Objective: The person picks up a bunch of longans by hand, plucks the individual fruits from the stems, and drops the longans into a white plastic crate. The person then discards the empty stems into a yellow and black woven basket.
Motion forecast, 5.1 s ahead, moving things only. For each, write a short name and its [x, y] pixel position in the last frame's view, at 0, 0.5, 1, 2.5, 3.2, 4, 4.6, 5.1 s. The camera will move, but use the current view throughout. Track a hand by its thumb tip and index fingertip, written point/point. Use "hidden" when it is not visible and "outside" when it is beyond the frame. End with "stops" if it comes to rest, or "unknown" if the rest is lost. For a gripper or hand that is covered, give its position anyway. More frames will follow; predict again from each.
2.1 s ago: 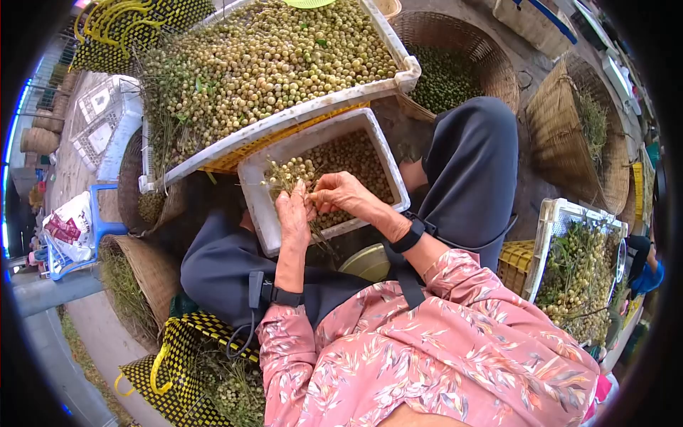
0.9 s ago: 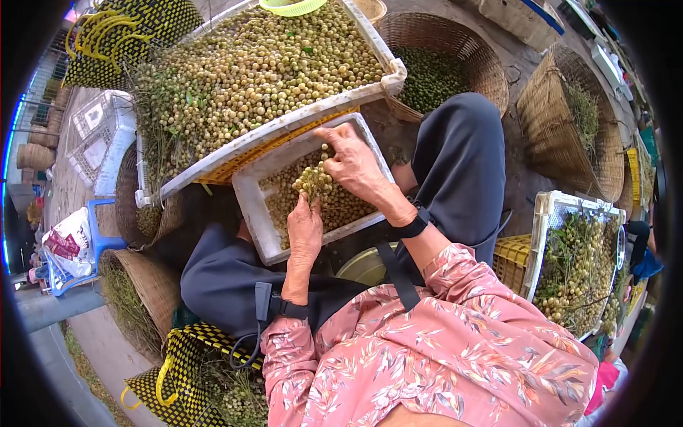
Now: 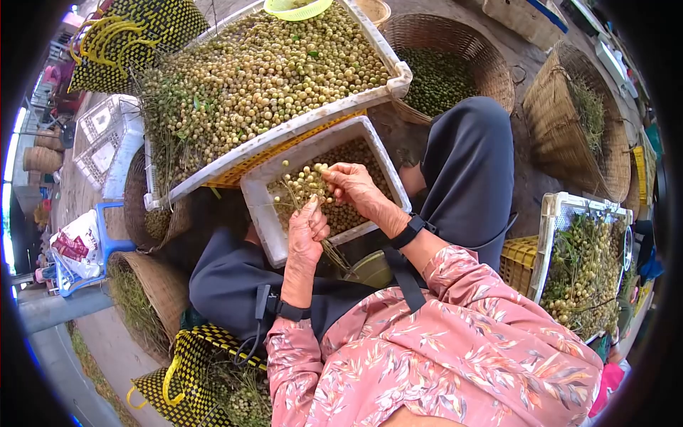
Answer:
left hand: [311, 199]/[314, 208] [323, 200]/[331, 202] [319, 198]/[322, 202] [326, 202]/[323, 207] [317, 201]/[316, 203] [315, 195]/[320, 202] [319, 196]/[328, 200] [315, 199]/[318, 195]
right hand: [325, 172]/[328, 179] [331, 168]/[334, 175] [328, 172]/[332, 176] [328, 171]/[331, 168] [321, 178]/[322, 172] [320, 178]/[318, 177] [323, 171]/[322, 176] [319, 192]/[322, 189]

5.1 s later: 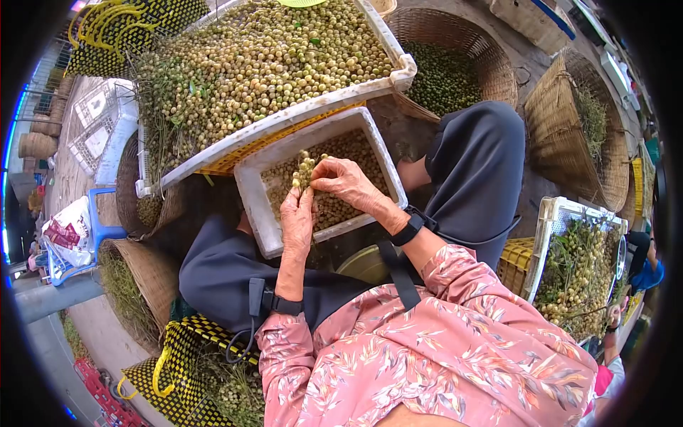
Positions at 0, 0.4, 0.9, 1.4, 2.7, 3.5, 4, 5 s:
longan bunch on stems: [303, 176] [307, 182] [316, 178] [326, 186] [305, 180] [306, 171] [295, 192] [304, 182]
left hand: [310, 190]/[314, 186] [313, 196]/[309, 196] [320, 195]/[317, 190] [327, 200]/[325, 191] [301, 188]/[305, 191] [301, 182]/[305, 192] [287, 195]/[300, 195] [302, 190]/[298, 203]
right hand: [315, 184]/[318, 180] [319, 179]/[324, 150] [314, 174]/[315, 167] [325, 166]/[327, 167] [316, 176]/[319, 179] [321, 184]/[323, 184] [301, 211]/[314, 208] [319, 168]/[316, 167]

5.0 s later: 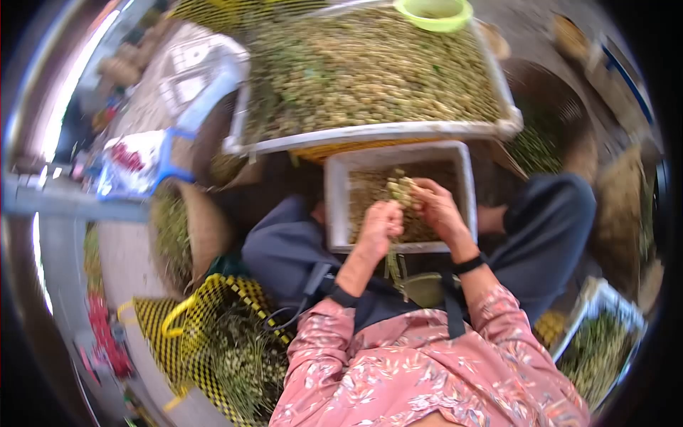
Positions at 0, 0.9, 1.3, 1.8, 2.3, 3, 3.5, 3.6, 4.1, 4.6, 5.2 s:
longan bunch on stems: [399, 194] [405, 196] [403, 196] [396, 191] [408, 197] [405, 193] [413, 197] [414, 200] [413, 199] [410, 199] [398, 196]
left hand: [396, 202]/[389, 212] [403, 205]/[400, 209] [413, 208]/[409, 212] [398, 205]/[399, 208] [403, 200]/[402, 203] [405, 201]/[405, 201] [412, 201]/[414, 201] [413, 200]/[415, 201] [413, 203]/[415, 203] [410, 201]/[409, 199] [408, 197]/[405, 198]
right hand: [417, 187]/[412, 184] [433, 183]/[440, 184] [409, 189]/[407, 194] [407, 200]/[411, 198] [525, 141]/[511, 144] [412, 200]/[414, 191] [417, 187]/[413, 184] [421, 184]/[419, 185] [424, 189]/[422, 186] [423, 185]/[421, 185] [417, 190]/[416, 193]

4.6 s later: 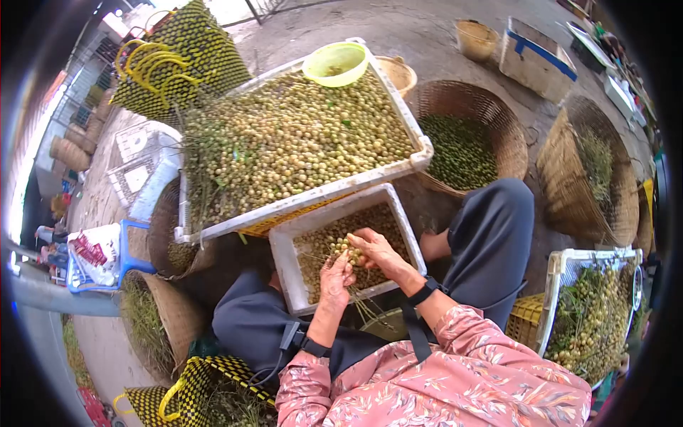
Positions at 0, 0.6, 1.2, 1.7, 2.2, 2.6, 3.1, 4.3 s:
longan bunch on stems: [345, 253] [333, 253] [342, 254] [339, 255] [351, 254] [345, 262] [346, 261] [333, 268]
left hand: [346, 254]/[344, 253] [342, 252]/[340, 253] [346, 253]/[349, 255] [346, 255]/[349, 256] [351, 255]/[357, 254] [351, 256]/[356, 258] [345, 254]/[348, 252] [320, 253]/[333, 249]
right hand: [352, 238]/[352, 237] [349, 243]/[348, 246] [350, 236]/[348, 238] [337, 254]/[335, 240] [359, 230]/[357, 235] [349, 246]/[348, 248] [352, 236]/[354, 239] [361, 226]/[358, 231]

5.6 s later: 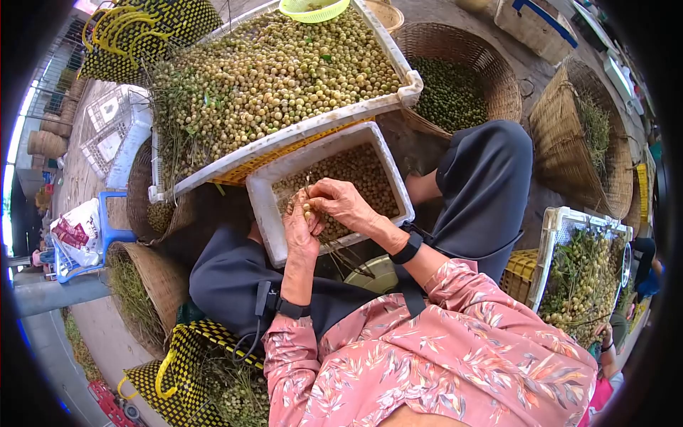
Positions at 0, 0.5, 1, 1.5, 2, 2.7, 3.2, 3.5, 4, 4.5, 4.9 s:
longan bunch on stems: [308, 209] [311, 209] [306, 208] [251, 226] [107, 294] hidden hidden hidden hidden hidden hidden
longan bunch with green leaves: hidden hidden hidden hidden [168, 151] [200, 103] [215, 85] [238, 95] [246, 102] [264, 83] [299, 66]
left hand: [300, 193]/[310, 190] [300, 190]/[312, 187] [294, 188]/[308, 189] [219, 207]/[232, 198] [127, 273]/[111, 271] [195, 112]/[201, 122] [223, 97]/[224, 99] [247, 108]/[250, 115] [276, 127]/[275, 117] [244, 89]/[247, 94] [208, 98]/[210, 101]
right hand: [311, 204]/[313, 200] [322, 199]/[325, 190] [310, 215]/[313, 211] [341, 180]/[339, 166] [344, 184]/[345, 181] [330, 182]/[328, 179] [331, 176]/[333, 176] [308, 147]/[309, 152] [259, 110]/[273, 115] [288, 82]/[290, 81] [316, 56]/[322, 56]

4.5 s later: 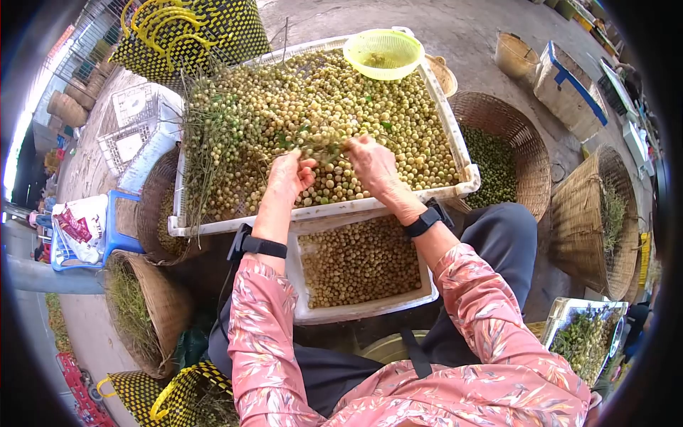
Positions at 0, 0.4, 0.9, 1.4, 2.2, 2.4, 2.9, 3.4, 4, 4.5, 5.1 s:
longan bunch with green leaves: [324, 147] [363, 134] [349, 144] [349, 157] [346, 170] [338, 169] [322, 221] [360, 321] [370, 295] [362, 313] [382, 321]
left hand: [299, 146]/[300, 152] [255, 145]/[256, 147] [358, 158]/[362, 160] [341, 148]/[338, 146] [331, 178]/[338, 181] [320, 177]/[326, 181] [302, 227]/[310, 235] [346, 330]/[348, 330] [359, 304]/[363, 300] [340, 328]/[354, 330] [352, 329]/[359, 344]
right hand: [351, 154]/[353, 153] [384, 129]/[388, 129] [377, 142]/[371, 151] [366, 187]/[362, 186] [362, 182]/[363, 181] [357, 164]/[352, 160] [336, 231]/[329, 249] [366, 336]/[367, 339] [366, 337]/[373, 333] [376, 302]/[371, 293] [401, 292]/[398, 298]

